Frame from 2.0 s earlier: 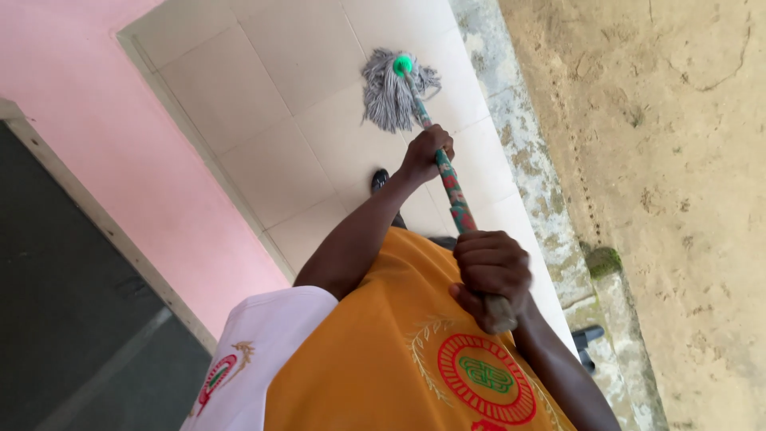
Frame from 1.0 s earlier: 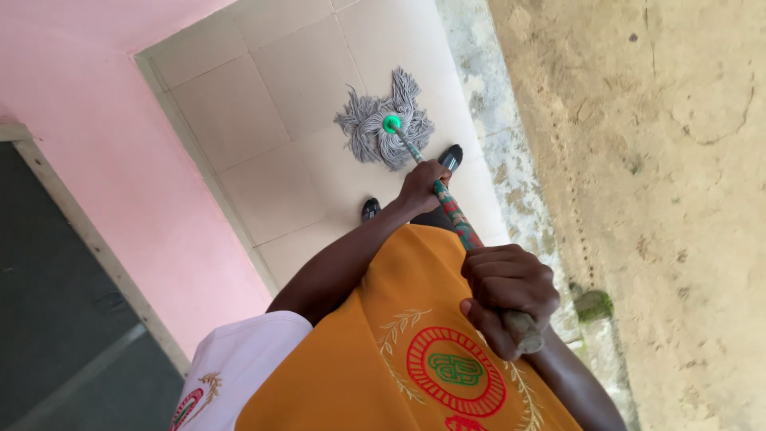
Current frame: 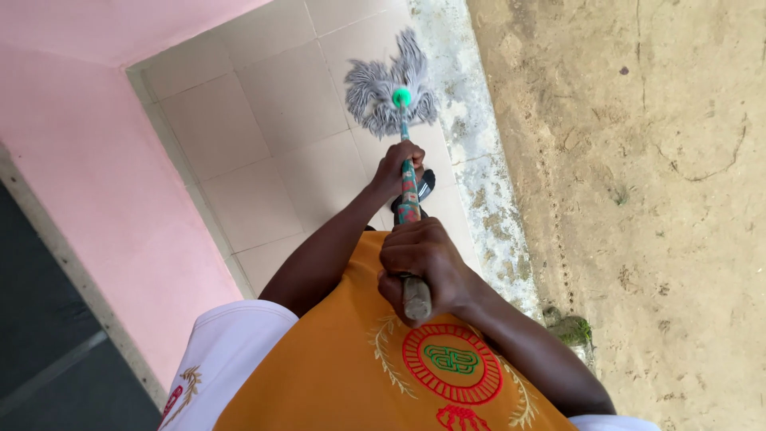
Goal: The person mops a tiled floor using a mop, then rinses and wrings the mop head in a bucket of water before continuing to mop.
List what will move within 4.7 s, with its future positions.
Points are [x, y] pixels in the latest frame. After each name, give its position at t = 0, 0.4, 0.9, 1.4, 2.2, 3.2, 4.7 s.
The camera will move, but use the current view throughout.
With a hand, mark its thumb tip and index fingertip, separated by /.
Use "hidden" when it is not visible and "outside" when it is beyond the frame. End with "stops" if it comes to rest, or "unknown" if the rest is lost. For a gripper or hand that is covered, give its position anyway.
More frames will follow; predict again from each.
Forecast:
grey string mop with patterned handle: [408, 170] [359, 227] [286, 228] [250, 310] [305, 330] [173, 316] [77, 259]
left hand: [420, 162]/[411, 167] [378, 218]/[366, 214] [326, 197]/[321, 195] [309, 268]/[295, 271] [347, 278]/[340, 279] [238, 266]/[231, 268] [156, 211]/[151, 214]
right hand: [389, 276]/[416, 276] [363, 331]/[384, 333] [239, 343]/[271, 352] outside outside outside outside

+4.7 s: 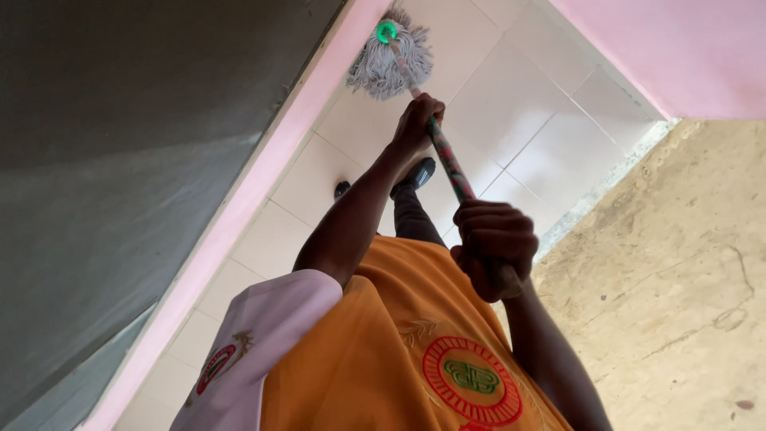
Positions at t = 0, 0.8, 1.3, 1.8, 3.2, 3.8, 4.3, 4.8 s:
grey string mop with patterned handle: [434, 131] [436, 135] [492, 80] [528, 109] [545, 234] [594, 254] [610, 312] [674, 221]
left hand: [439, 116]/[436, 116] [429, 128]/[428, 122] [483, 94]/[476, 90] [495, 146]/[494, 139] [503, 238]/[490, 212] [550, 246]/[553, 225] [543, 291]/[529, 268] [588, 212]/[590, 201]
right hand: [456, 245]/[484, 255] [511, 232]/[547, 233] [519, 189]/[553, 190] [616, 132]/[646, 168] [586, 330]/[614, 359] [586, 340]/[600, 358] outside outside

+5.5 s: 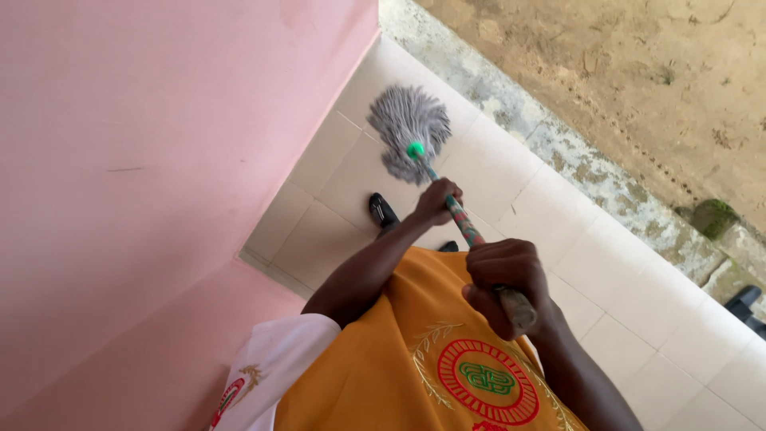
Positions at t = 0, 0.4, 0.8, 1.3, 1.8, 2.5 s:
grey string mop with patterned handle: [452, 205] [464, 183] [465, 111] [477, 74] [549, 25] [522, 32]
left hand: [459, 203]/[456, 196] [471, 193]/[466, 184] [461, 125]/[457, 114] [453, 102]/[448, 99] [517, 75]/[508, 82] [501, 75]/[496, 70]
right hand: [474, 291]/[507, 289] [485, 268]/[521, 281] [493, 186]/[526, 192] [619, 58]/[646, 54] outside [655, 39]/[690, 24]

